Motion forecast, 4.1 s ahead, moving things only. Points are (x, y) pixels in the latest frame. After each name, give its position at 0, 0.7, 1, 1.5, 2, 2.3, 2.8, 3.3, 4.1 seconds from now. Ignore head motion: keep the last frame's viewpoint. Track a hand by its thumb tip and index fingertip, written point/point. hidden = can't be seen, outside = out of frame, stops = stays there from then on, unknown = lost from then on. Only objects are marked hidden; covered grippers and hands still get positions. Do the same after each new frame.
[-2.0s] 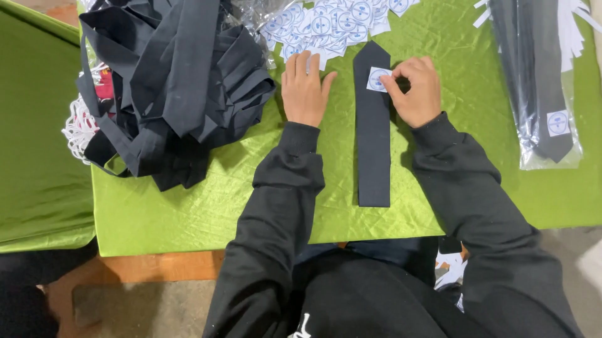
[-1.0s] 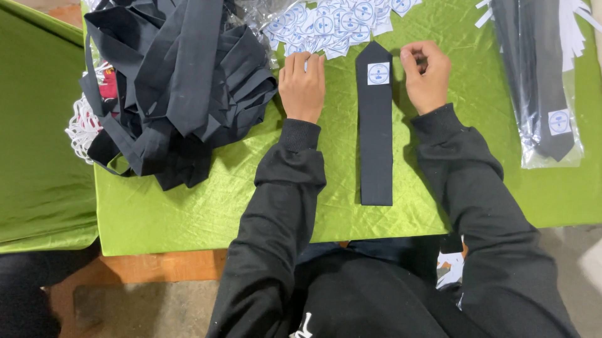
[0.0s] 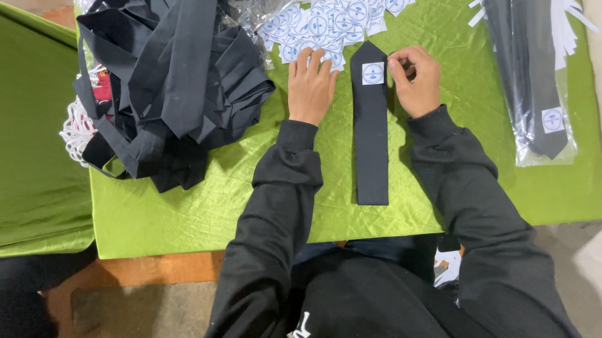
white label with blue round logo: hidden hidden hidden (385, 35) (385, 39) (387, 39) (392, 41) (407, 44) (389, 38)
white label with blue round logo: (333, 61) (329, 61) (331, 62) (333, 64) (321, 61) (313, 60) (309, 56) (307, 55) (313, 57)
left hand: (336, 69)/(328, 65) (331, 69)/(326, 65) (335, 71)/(328, 71) (327, 70)/(330, 70) (329, 73)/(336, 57) (312, 59)/(313, 44) (310, 57)/(305, 46) (310, 56)/(303, 44) (320, 87)/(317, 71)
right hand: (392, 59)/(389, 64) (391, 60)/(388, 66) (398, 55)/(393, 54) (388, 40)/(393, 48) (387, 45)/(392, 43) (400, 44)/(385, 27) (384, 44)/(395, 29) (411, 44)/(402, 11) (405, 43)/(393, 41)

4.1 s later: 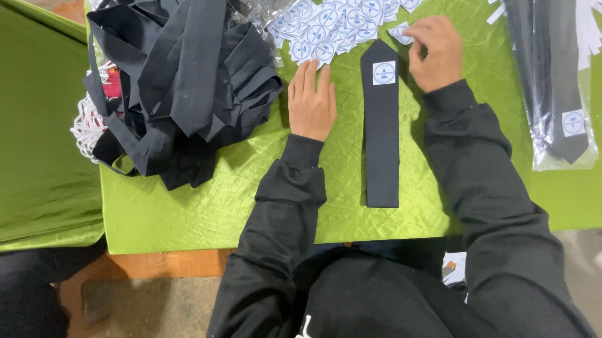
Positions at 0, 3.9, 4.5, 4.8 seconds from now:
clear plastic sleeve: hidden outside (369, 26) (366, 21)
left hand: (329, 83)/(327, 67) (353, 79)/(359, 75) (358, 62)/(347, 45) (351, 57)/(340, 44)
right hand: (418, 38)/(405, 36) outside outside (406, 53)/(412, 45)

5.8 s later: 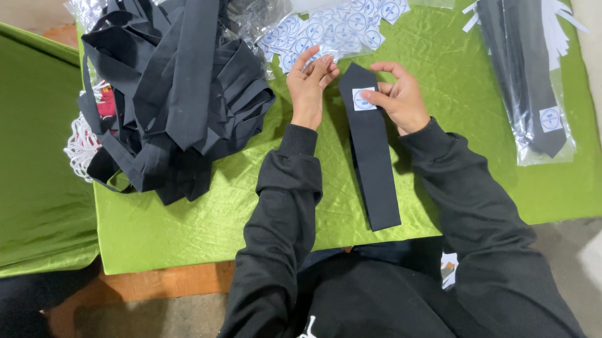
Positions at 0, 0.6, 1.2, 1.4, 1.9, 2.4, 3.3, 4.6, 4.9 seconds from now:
folded dark necktie: (371, 148) (372, 144) (372, 136) (371, 134) (369, 132) (368, 139) (371, 130) (365, 131) (366, 125)
white label with blue round logo: (364, 99) (366, 92) (369, 85) (368, 84) (368, 84) (363, 90) (370, 81) (354, 78) (355, 72)
clear plastic sleeve: (339, 28) (350, 29) (359, 38) (359, 39) (360, 39) (358, 39) (356, 40) (351, 41) (351, 39)
left hand: (328, 58)/(320, 47) (334, 61)/(327, 50) (340, 72)/(338, 59) (343, 78)/(342, 65) (349, 92)/(346, 65) (334, 73)/(341, 62) (349, 89)/(349, 68) (350, 77)/(341, 59) (359, 83)/(332, 65)
right hand: (363, 93)/(371, 70) (365, 87)/(379, 56) (369, 80)/(386, 52) (369, 79)/(387, 51) (365, 79)/(380, 54) (361, 87)/(371, 56) (367, 75)/(387, 48) (362, 105)/(376, 55) (367, 97)/(384, 58)

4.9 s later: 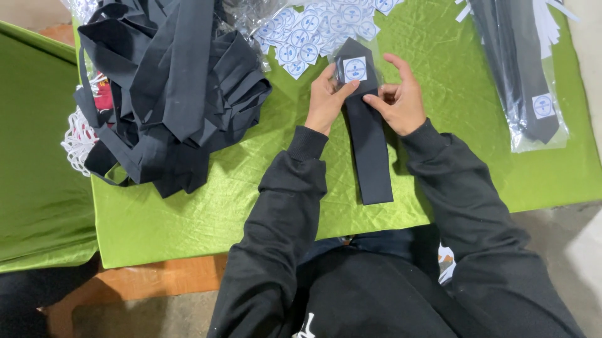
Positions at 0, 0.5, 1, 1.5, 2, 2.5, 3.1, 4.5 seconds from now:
folded dark necktie: (366, 122) (365, 123) (363, 124) (358, 126) (370, 119) (364, 122) (365, 112) (357, 95)
white label with blue round logo: (355, 69) (355, 69) (351, 68) (349, 71) (359, 62) (358, 67) (368, 61) (392, 51)
clear plastic sleeve: (350, 38) (352, 36) (350, 34) (345, 37) (358, 51) (361, 69) (368, 96) (366, 89)
left hand: (358, 81)/(331, 63) (356, 80)/(340, 61) (356, 81)/(342, 59) (354, 82)/(340, 61) (368, 107)/(360, 88) (361, 132)/(352, 113) (357, 155)/(346, 132) (292, 142)/(281, 125)
right hand: (367, 94)/(383, 56) (376, 142)/(396, 95) (363, 150)/(378, 100) (370, 179)/(372, 137) (391, 154)/(388, 144) (375, 202)/(375, 163) (368, 186)/(366, 173) (375, 145)/(376, 138)

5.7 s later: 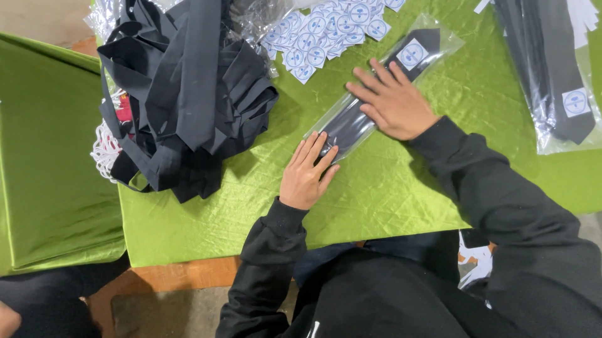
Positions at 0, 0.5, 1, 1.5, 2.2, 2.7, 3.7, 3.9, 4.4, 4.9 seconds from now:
folded dark necktie: (373, 101) (370, 101) (349, 110) (348, 104) (346, 110) (344, 110) (344, 112) (346, 110) (351, 105) (340, 115)
white label with blue round logo: (412, 54) (407, 58) hidden hidden hidden hidden hidden hidden hidden (390, 85)
clear plastic sleeve: (384, 91) (377, 94) (357, 105) (354, 100) (351, 106) (350, 105) (351, 108) (353, 106) (355, 101) (345, 111)
left hand: (337, 166)/(337, 148) (309, 163)/(329, 147) (296, 145)/(296, 140) (294, 145)/(283, 133) (300, 145)/(279, 131) (309, 164)/(305, 143) (311, 167)/(309, 148) (314, 170)/(309, 148) (288, 160)/(295, 142) (269, 155)/(274, 146)
right hand: (361, 108)/(349, 83) (426, 39)/(424, 17) (426, 40)/(432, 17) (419, 54)/(419, 38) (388, 74)/(391, 60) (383, 80)/(377, 64) (368, 77)/(365, 48) (389, 57)/(392, 30) (401, 84)/(399, 48) (412, 59)/(414, 58)

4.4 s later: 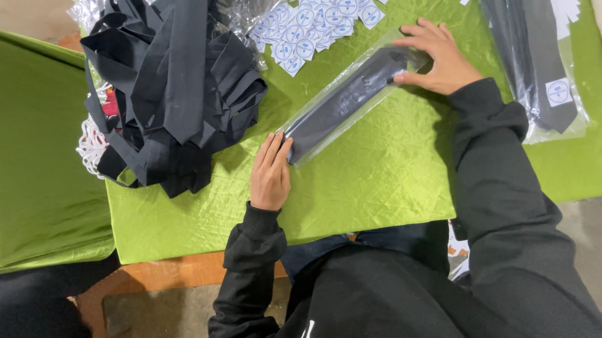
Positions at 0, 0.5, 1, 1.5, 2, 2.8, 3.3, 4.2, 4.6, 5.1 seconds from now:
folded dark necktie: (344, 101) (334, 112) (339, 110) (342, 110) (343, 112) (341, 125) (363, 133) (363, 132) (367, 143) (370, 148)
white label with blue round logo: hidden (383, 81) (382, 79) (379, 79) (379, 81) (394, 123) (404, 172) (378, 188) (383, 198) (387, 202)
clear plastic sleeve: (349, 98) (338, 107) (343, 105) (345, 105) (346, 108) (344, 122) (367, 133) (368, 134) (371, 146) (375, 152)
left hand: (283, 158)/(289, 139) (263, 153)/(267, 144) (297, 160)/(294, 143) (314, 168)/(314, 151) (302, 165)/(313, 151) (284, 143)/(262, 135) (299, 92)/(300, 79) (336, 82)/(330, 59) (341, 85)/(331, 80) (331, 80)/(328, 87)
right hand: (394, 80)/(392, 43) (405, 54)/(407, 53) (401, 43)/(408, 33) (322, 136)/(308, 112) (393, 54)/(398, 27) (377, 108)/(377, 91) (356, 110)/(348, 96) (361, 80)/(365, 42) (363, 79)/(369, 59) (362, 80)/(365, 65)

